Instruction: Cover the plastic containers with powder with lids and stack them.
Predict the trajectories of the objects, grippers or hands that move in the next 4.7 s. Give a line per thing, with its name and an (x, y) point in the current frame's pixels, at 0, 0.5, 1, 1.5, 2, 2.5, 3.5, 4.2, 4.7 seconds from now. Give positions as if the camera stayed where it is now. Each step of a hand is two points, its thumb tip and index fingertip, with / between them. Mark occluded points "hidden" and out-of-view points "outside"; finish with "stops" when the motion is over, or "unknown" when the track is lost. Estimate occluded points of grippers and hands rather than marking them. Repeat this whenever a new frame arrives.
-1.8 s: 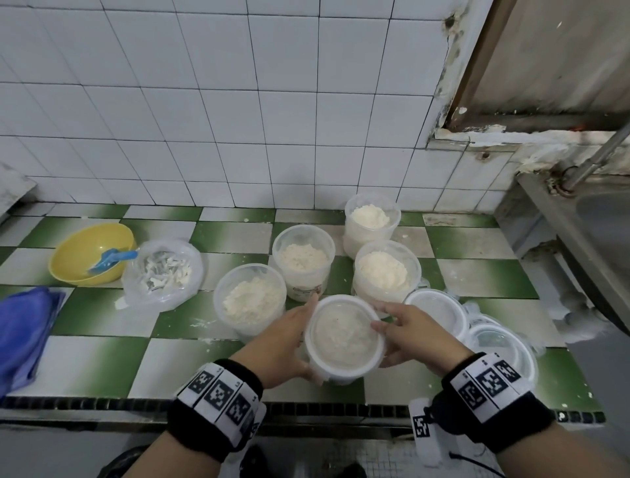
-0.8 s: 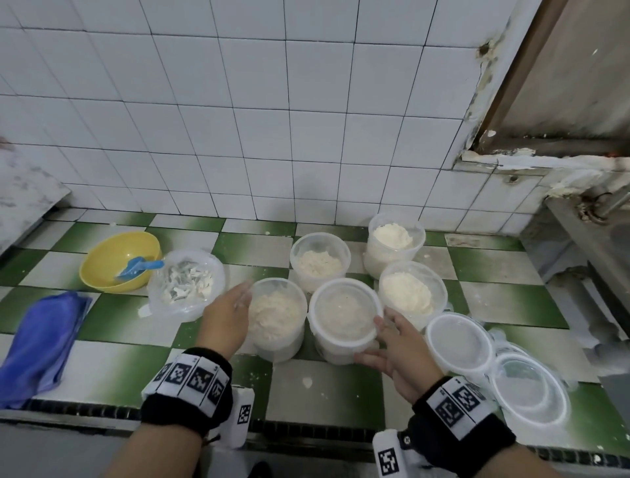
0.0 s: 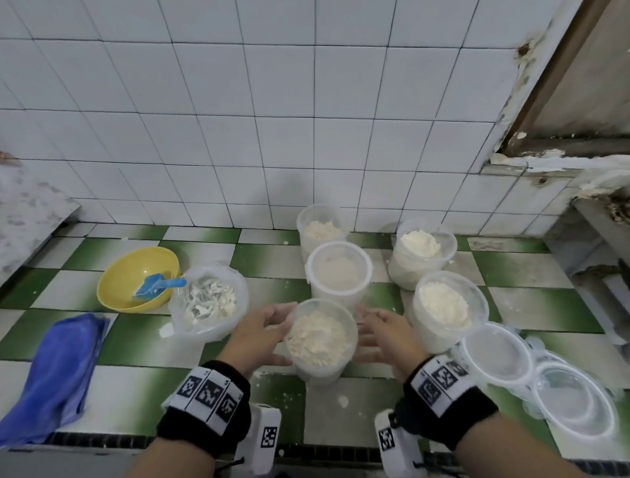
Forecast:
clear plastic container of powder: (321, 340) (424, 378) (438, 383) (443, 384) (446, 386) (443, 391) (393, 373) (386, 370) (388, 368)
round clear plastic lid: (574, 398) (574, 398) (565, 397) (602, 393) (556, 335) (453, 383) (394, 365) (388, 361) (388, 359)
left hand: (294, 325)/(298, 311) (394, 347)/(401, 340) (415, 339)/(415, 346) (415, 339)/(417, 348) (419, 295)/(419, 322) (411, 357)/(395, 348) (367, 344)/(349, 347) (377, 398)/(366, 328) (371, 404)/(361, 319)
right hand: (356, 312)/(354, 322) (470, 379)/(458, 381) (581, 427)/(586, 452) outside outside/(628, 367) (530, 402)/(509, 376) (430, 361)/(434, 376) (420, 373)/(434, 340) (416, 363)/(400, 341)

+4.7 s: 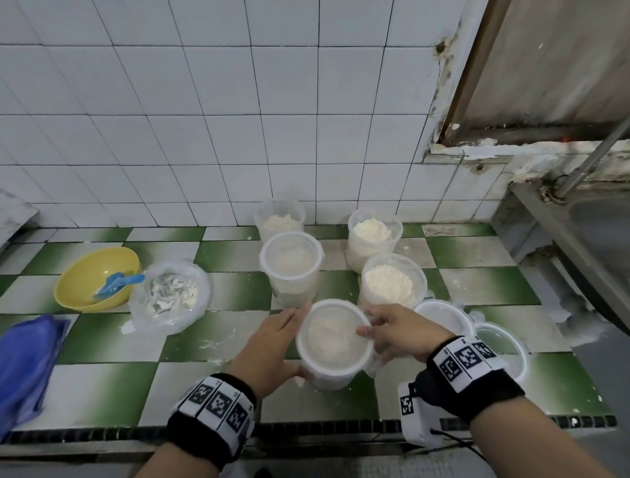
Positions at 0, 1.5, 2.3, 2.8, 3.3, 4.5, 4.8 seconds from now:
clear plastic container of powder: (335, 344) (239, 310) (227, 285) stops
clear plastic container of powder: (392, 284) (392, 284) (390, 291) (371, 345) (367, 351) (374, 362) (370, 358)
round clear plastic lid: (335, 336) (238, 301) (227, 273) stops
round clear plastic lid: (443, 319) (443, 319) (443, 319) (443, 319) (442, 329) (383, 344) (373, 347)
left hand: (317, 378)/(308, 300) (234, 338)/(203, 288) (261, 281)/(250, 256) (356, 298)/(358, 299) (360, 303)/(362, 316) (345, 328)/(351, 326) (340, 347)/(336, 336)
right hand: (357, 337)/(345, 318) (249, 334)/(263, 286) (419, 291)/(415, 271) (402, 336)/(391, 315) (462, 341)/(467, 350) (421, 362)/(417, 359) (425, 371)/(406, 357)

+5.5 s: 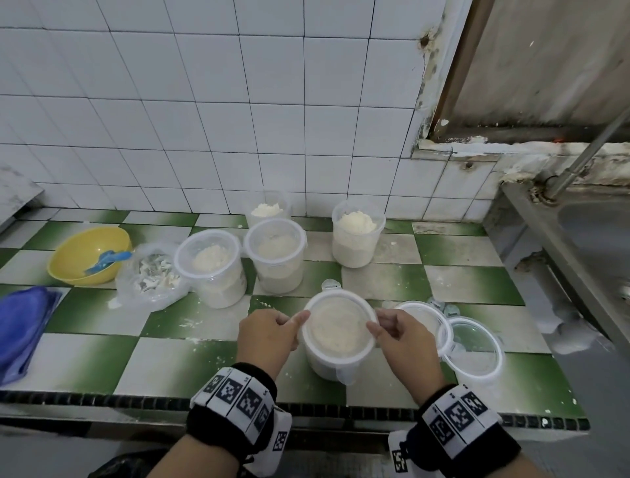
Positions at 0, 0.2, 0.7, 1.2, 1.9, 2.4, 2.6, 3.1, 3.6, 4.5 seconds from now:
clear plastic container of powder: (338, 337) (339, 337) (330, 337) (315, 323) (290, 287) stops
clear plastic container of powder: (356, 233) (356, 233) (356, 233) (356, 233) (356, 233) (356, 233) (356, 245) (361, 332) (363, 341) (362, 342)
round clear plastic lid: (339, 326) (340, 327) (331, 328) (316, 314) (289, 276) (289, 277) (289, 276) (291, 270) (287, 274) (287, 274)
round clear plastic lid: (424, 328) (424, 328) (424, 328) (424, 328) (424, 328) (424, 328) (424, 328) (424, 328) (418, 328) (372, 320)
left hand: (308, 311)/(297, 340) (308, 313)/(308, 330) (313, 381)/(311, 290) (298, 361)/(292, 286) (271, 284)/(269, 289) (272, 282)/(263, 284) (272, 282)/(262, 285) (301, 283)/(293, 265) (346, 305)/(345, 308) (335, 289)/(351, 308)
right hand: (369, 328)/(371, 318) (369, 325)/(371, 312) (352, 330)/(349, 305) (339, 317)/(338, 304) (308, 273)/(311, 269) (377, 230)/(376, 235) (381, 242)/(381, 248) (393, 333)/(387, 327) (444, 340)/(448, 357) (415, 361)/(405, 349)

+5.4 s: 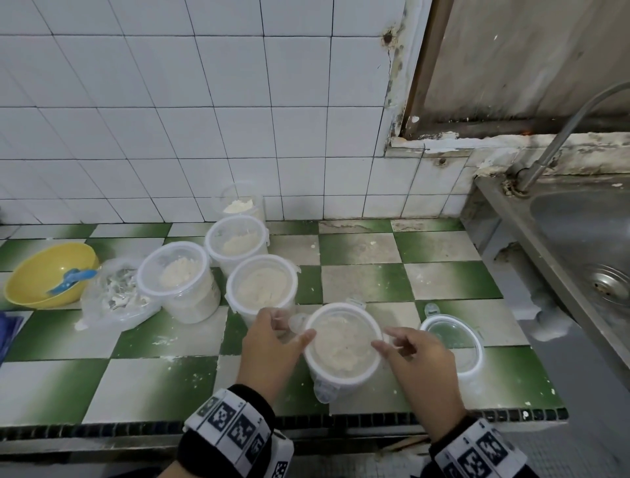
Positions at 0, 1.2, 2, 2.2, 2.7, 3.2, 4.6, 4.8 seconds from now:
clear plastic container of powder: (342, 353) (344, 346) (327, 246) (316, 233) (307, 229) stops
clear plastic container of powder: (241, 203) (241, 203) (241, 203) (241, 203) (237, 207) (205, 187) (352, 319) (352, 318)
round clear plastic lid: (343, 342) (345, 338) (327, 233) (315, 221) (306, 214) stops
round clear plastic lid: (452, 345) (452, 345) (452, 345) (452, 345) (452, 345) (444, 341) (436, 339) (437, 300)
left hand: (311, 332)/(290, 319) (327, 375)/(320, 330) (197, 219)/(200, 224) (196, 197)/(192, 215) (231, 200)/(222, 217) (184, 181)/(174, 186) (338, 318)/(326, 311) (332, 300)/(330, 305)
right hand: (375, 347)/(383, 336) (371, 347)/(357, 320) (344, 247)/(349, 250) (330, 236)/(335, 242) (318, 235)/(320, 249) (445, 344)/(455, 356) (464, 353)/(468, 362) (460, 317)/(458, 315)

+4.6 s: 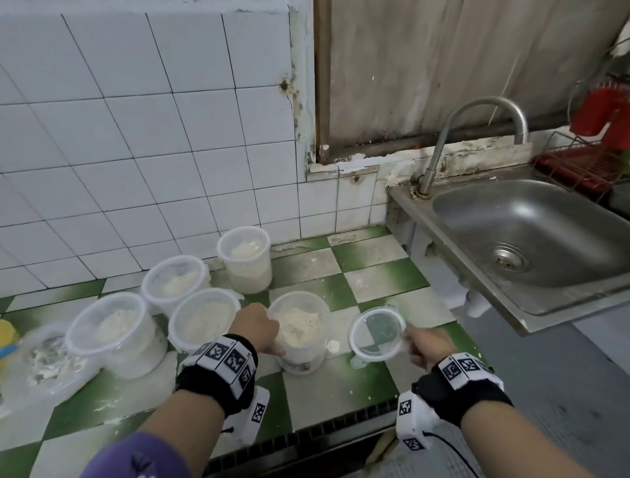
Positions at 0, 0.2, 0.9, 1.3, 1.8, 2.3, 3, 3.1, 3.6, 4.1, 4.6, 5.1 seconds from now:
clear plastic container of powder: (177, 285) (177, 285) (177, 285) (177, 285) (177, 285) (177, 285) (177, 285) (177, 285) (177, 285) (174, 288) (168, 270) (158, 260)
clear plastic container of powder: (299, 332) (299, 331) (297, 337) (305, 335) (307, 335) (308, 335) (309, 340) (309, 340) (290, 320) stops
round clear plastic lid: (377, 333) (367, 296) (296, 321) (303, 323) (306, 323) (307, 325) (308, 333) (308, 334) (295, 309) stops
left hand: (283, 333)/(272, 330) (275, 318)/(275, 323) (275, 323)/(270, 325) (278, 327)/(273, 335) (278, 328)/(278, 328) (300, 371)/(281, 325) (276, 348)/(285, 360) (282, 349)/(288, 363) (257, 320)/(262, 331) (128, 271)/(121, 285) (136, 267)/(133, 273) (131, 258)/(131, 258)
right hand: (403, 340)/(406, 346) (389, 307)/(386, 306) (332, 356)/(315, 346) (335, 325)/(334, 314) (333, 337)/(351, 286) (317, 309)/(307, 301) (331, 323)/(331, 322) (325, 323)/(321, 320) (312, 290)/(328, 297) (185, 270)/(189, 273) (180, 263)/(185, 267) (172, 252)/(178, 246)

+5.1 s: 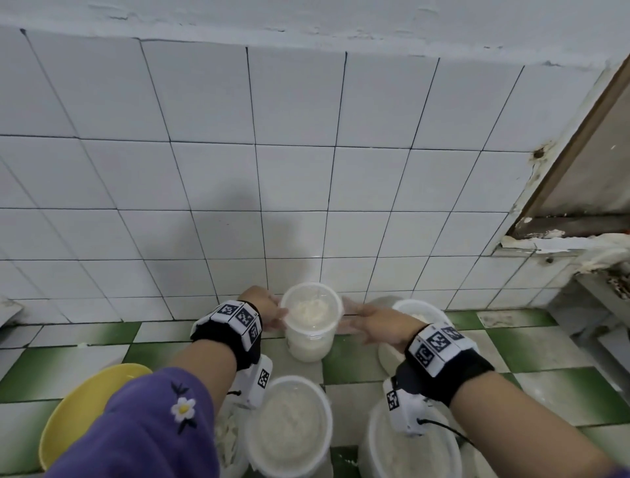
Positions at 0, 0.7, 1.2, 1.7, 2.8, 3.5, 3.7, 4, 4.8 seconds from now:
clear plastic container of powder: (288, 429) (288, 429) (288, 429) (290, 430) (315, 269) (314, 278) stops
clear plastic container of powder: (411, 448) (411, 448) (411, 448) (411, 448) (411, 448) (408, 456) (411, 461) (408, 446) (410, 285)
clear plastic container of powder: (418, 317) (381, 318) (371, 322) stops
round clear plastic lid: (288, 424) (288, 424) (288, 424) (289, 421) (315, 255) stops
round clear plastic lid: (414, 443) (414, 443) (414, 443) (414, 443) (414, 443) (413, 448) (414, 453) (413, 434) (418, 266)
round clear plastic lid: (421, 315) (385, 305) (374, 307) (374, 307) (374, 307) (374, 307) (374, 307) (374, 307) hidden
left hand: (286, 317)/(284, 314) (286, 313)/(280, 313) (287, 313)/(276, 332) (268, 416)/(267, 408) (290, 248)/(291, 253) (359, 401)/(352, 415) (388, 432)/(385, 437) (375, 408)/(378, 421) (413, 286)/(397, 271)
right hand: (344, 326)/(339, 312) (403, 324)/(407, 306) (412, 329)/(413, 312) (314, 434)/(319, 434) (345, 255)/(342, 267) (434, 413)/(436, 415) (442, 432)/(440, 445) (444, 434)/(437, 436) (429, 287)/(432, 268)

